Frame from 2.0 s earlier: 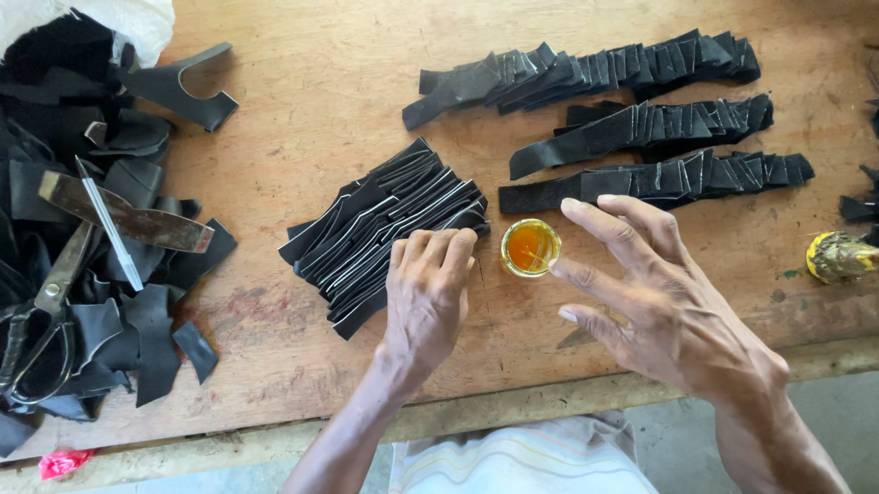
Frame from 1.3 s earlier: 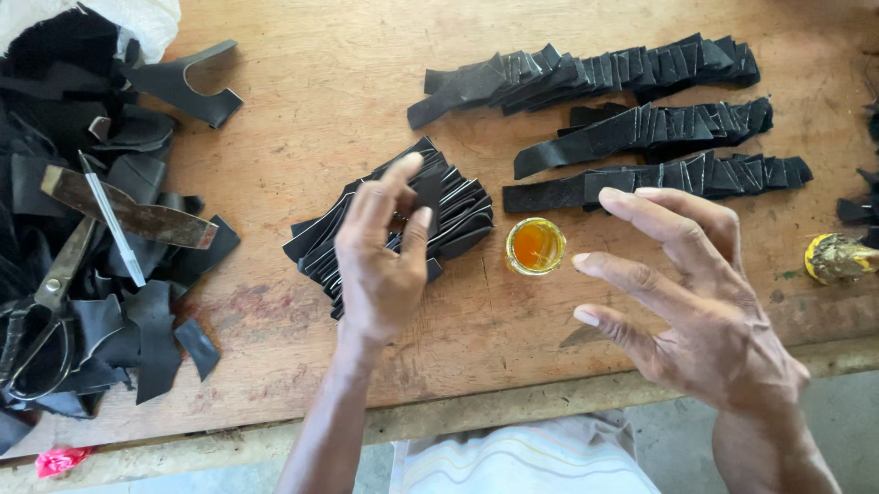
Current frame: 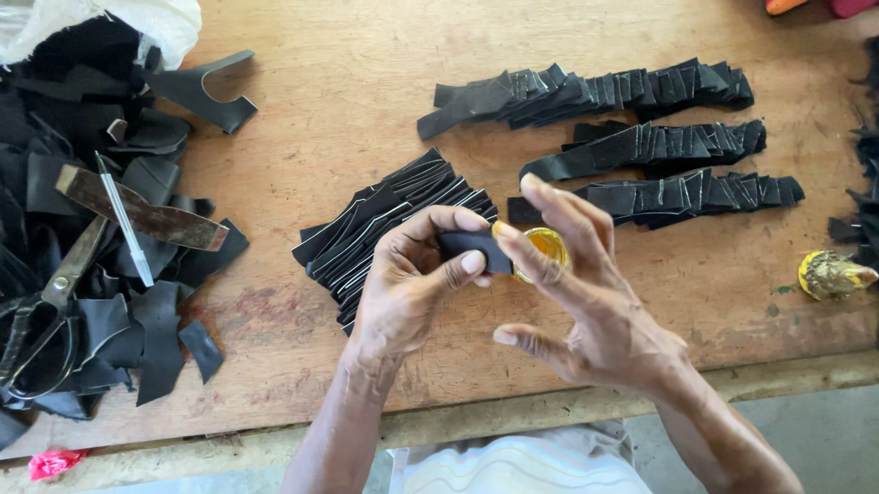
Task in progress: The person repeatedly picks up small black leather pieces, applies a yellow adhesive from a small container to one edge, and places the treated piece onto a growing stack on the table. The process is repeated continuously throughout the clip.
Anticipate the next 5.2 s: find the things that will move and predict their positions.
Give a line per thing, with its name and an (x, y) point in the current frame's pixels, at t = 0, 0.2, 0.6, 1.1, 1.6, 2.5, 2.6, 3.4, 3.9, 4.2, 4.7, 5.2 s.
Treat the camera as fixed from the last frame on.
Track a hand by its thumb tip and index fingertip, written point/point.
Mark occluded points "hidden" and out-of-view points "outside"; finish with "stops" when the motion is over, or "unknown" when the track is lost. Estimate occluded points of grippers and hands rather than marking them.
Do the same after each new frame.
black leather strip: (474, 252) (460, 242) (454, 232) (451, 119) (459, 104) stops
black leather strip: hidden hidden hidden hidden hidden (412, 293) (411, 293) (412, 297) (467, 285) (464, 281) (467, 278) (440, 225)
left hand: (477, 260)/(477, 225) (466, 248)/(466, 217) (460, 233)/(454, 208) (459, 142)/(451, 122) (479, 122)/(487, 100) (412, 314)/(421, 282) (414, 313)/(425, 281) (433, 303)/(446, 288) (473, 284)/(482, 266) (468, 277)/(475, 256) (471, 274)/(479, 258) (434, 225)/(435, 220)
right hand: (495, 342)/(504, 241) (502, 363)/(506, 269) (499, 351)/(501, 259) (582, 330)/(596, 260) (613, 312)/(636, 240) (553, 311)/(544, 260) (566, 318)/(565, 272) (554, 362)/(551, 272) (515, 380)/(502, 274) (514, 357)/(507, 276) (505, 362)/(503, 277) (533, 370)/(523, 311)

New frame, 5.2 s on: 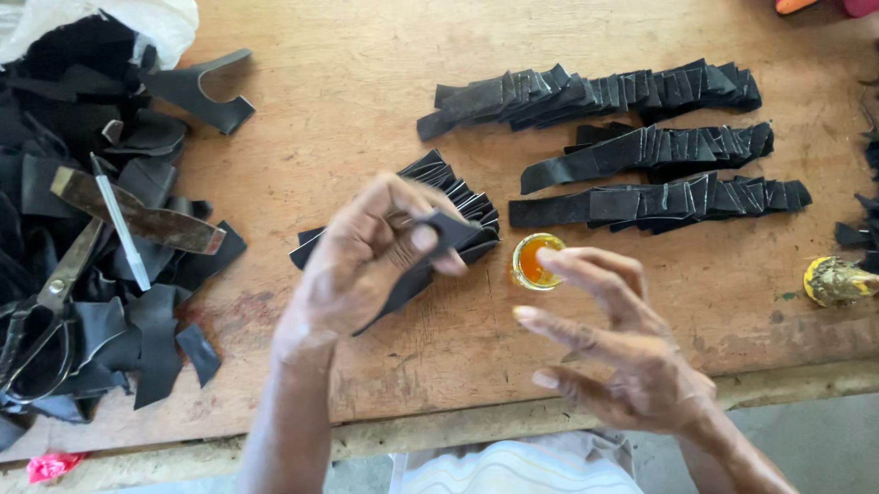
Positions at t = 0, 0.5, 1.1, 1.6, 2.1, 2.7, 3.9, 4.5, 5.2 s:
black leather strip: (437, 235) (450, 93) (439, 106) (439, 106) (439, 106) (439, 106) (439, 106) hidden hidden
black leather strip: hidden hidden hidden (461, 251) (445, 259) (470, 261) (418, 154) (454, 102) (444, 103)
left hand: (432, 233)/(432, 227) (473, 122)/(468, 92) (456, 186)/(475, 186) (470, 264)/(481, 250) (460, 268)/(445, 225) (467, 254)/(466, 238) (426, 174)/(419, 162) (472, 118)/(477, 96) (418, 292)/(417, 271)
right hand: (532, 379)/(521, 321) (627, 333)/(642, 277) (578, 333)/(569, 270) (538, 314)/(540, 260) (584, 331)/(594, 287) (499, 357)/(503, 253) (541, 343)/(547, 267) (601, 323)/(638, 232) (551, 322)/(542, 264)

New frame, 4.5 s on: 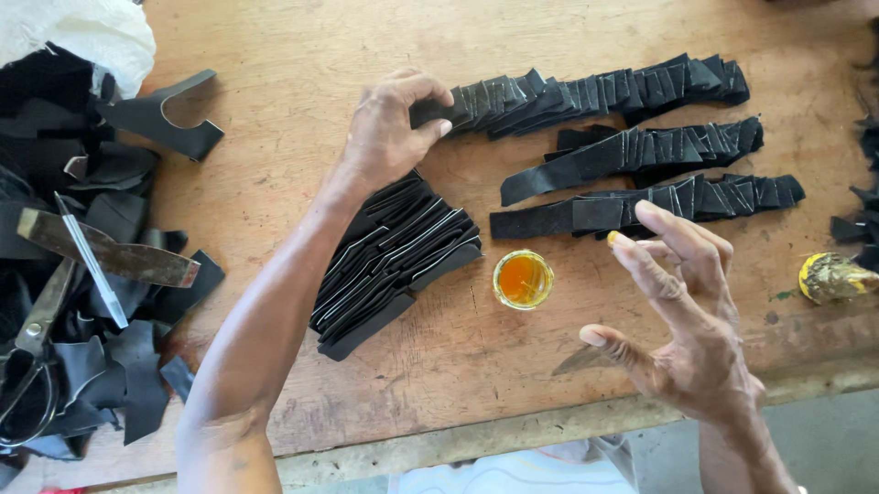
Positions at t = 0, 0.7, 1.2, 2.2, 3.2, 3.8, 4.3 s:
black leather strip: hidden (379, 308) (379, 308) (378, 305) (377, 307) (380, 305) (347, 306)
left hand: (448, 126)/(450, 103) (399, 311)/(396, 291) (393, 321)/(394, 304) (385, 325)/(403, 287) (393, 330)/(401, 298) (383, 309)/(385, 294) (348, 305)/(345, 290)
right hand: (582, 340)/(616, 246) (535, 336)/(524, 276) (556, 337)/(552, 287) (571, 353)/(566, 310) (517, 323)/(549, 209) (520, 322)/(553, 202) (533, 352)/(569, 239)

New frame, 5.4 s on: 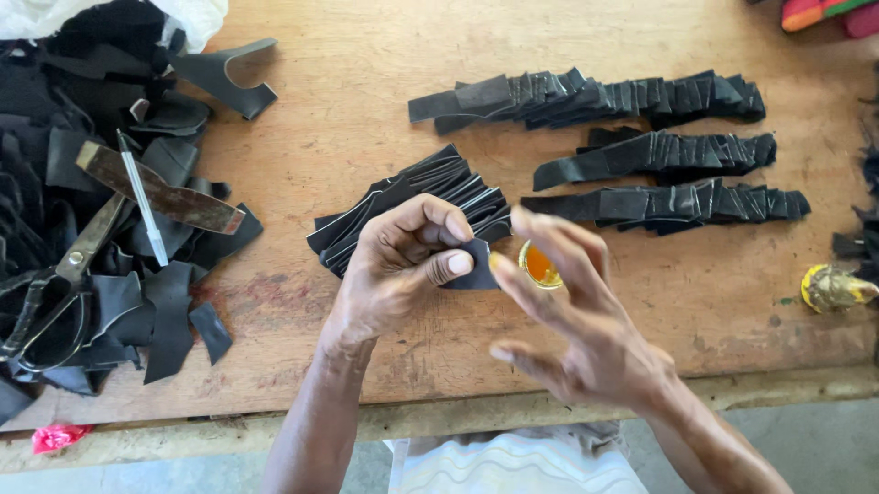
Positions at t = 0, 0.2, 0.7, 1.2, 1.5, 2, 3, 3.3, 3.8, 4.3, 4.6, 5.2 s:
black leather strip: (464, 265) (459, 268) (420, 168) (468, 95) (470, 106) (460, 101) (460, 101) (460, 101) (460, 101) (460, 101) (460, 101) hidden
black leather strip: hidden hidden hidden hidden hidden (432, 267) (430, 228) (457, 242) (467, 251) (465, 250) (468, 244) (446, 103)
left hand: (467, 259)/(465, 234) (465, 265)/(465, 240) (418, 168)/(405, 167) (491, 119)/(485, 96) (489, 131)/(487, 117) (448, 272)/(470, 238) (442, 241)/(419, 207) (460, 249)/(454, 224) (477, 255)/(477, 231) (478, 256)/(476, 229) (477, 246)/(472, 225) (455, 127)/(460, 104)
right hand: (491, 354)/(495, 268) (500, 360)/(502, 278) (537, 349)/(537, 282) (602, 329)/(622, 262) (647, 316)/(690, 244) (565, 334)/(557, 275) (574, 347)/(575, 302) (561, 359)/(569, 268) (516, 338)/(517, 266) (513, 350)/(516, 269) (501, 343)/(516, 250) (579, 326)/(594, 263)

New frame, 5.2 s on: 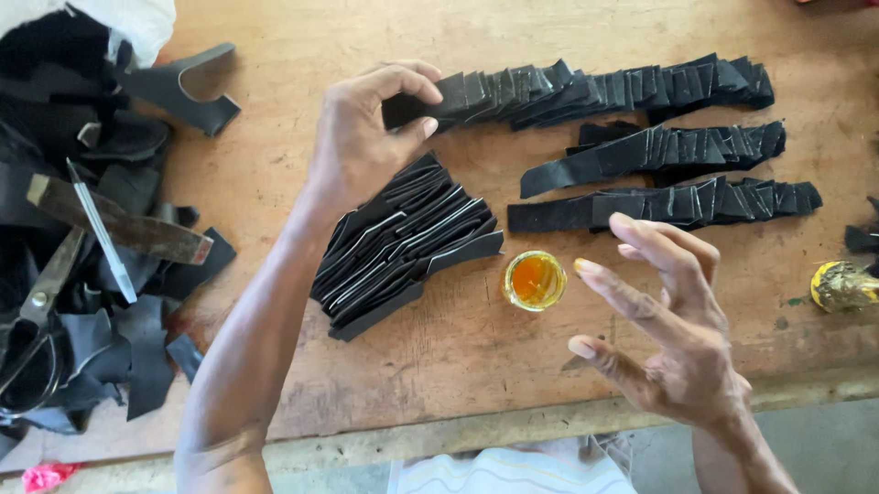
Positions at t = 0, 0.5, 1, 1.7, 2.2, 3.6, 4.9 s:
black leather strip: (419, 104) (428, 105) (436, 97) (436, 97) (436, 97) (436, 97) hidden
black leather strip: hidden hidden hidden (382, 301) (384, 302) (447, 302) (430, 98)
left hand: (433, 128)/(435, 104) (443, 126)/(455, 96) (406, 283)/(413, 264) (406, 303)/(405, 290) (393, 297)/(390, 278) (455, 288)/(455, 263) (448, 122)/(449, 101)
right hand: (571, 344)/(585, 277) (608, 342)/(639, 254) (561, 354)/(548, 288) (536, 321)/(529, 275) (571, 360)/(565, 305) (486, 402)/(490, 310) (596, 342)/(610, 270)

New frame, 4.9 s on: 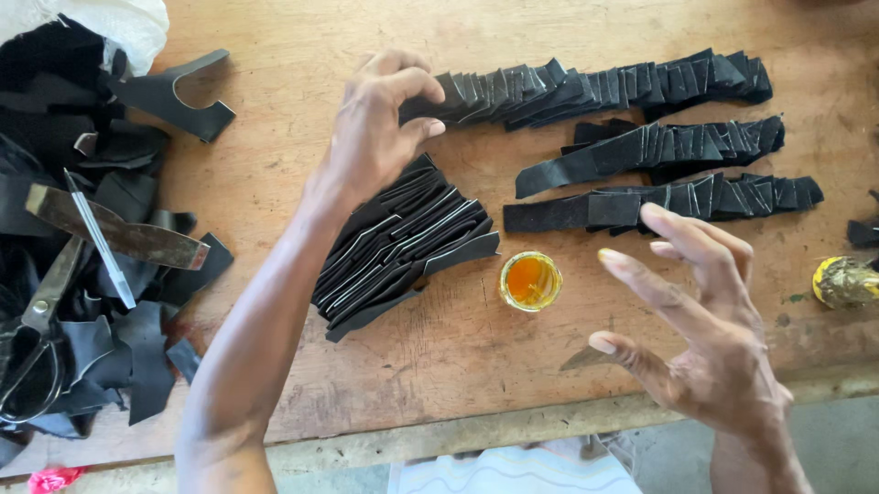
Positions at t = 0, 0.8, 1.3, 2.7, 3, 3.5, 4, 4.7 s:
black leather strip: (460, 252) (461, 240) (427, 219) (437, 264) (448, 274) (407, 229) (371, 118) (408, 102)
left hand: (442, 123)/(443, 102) (466, 256)/(491, 226) (435, 217)/(423, 208) (450, 263)/(448, 231) (462, 271)/(462, 236) (383, 203)/(391, 188) (344, 112)/(353, 117) (408, 133)/(415, 117)
right hand: (593, 342)/(606, 270) (541, 329)/(537, 281) (572, 351)/(564, 298) (481, 354)/(486, 283) (488, 332)/(505, 242) (523, 364)/(524, 298) (583, 361)/(595, 304) (590, 337)/(607, 270)

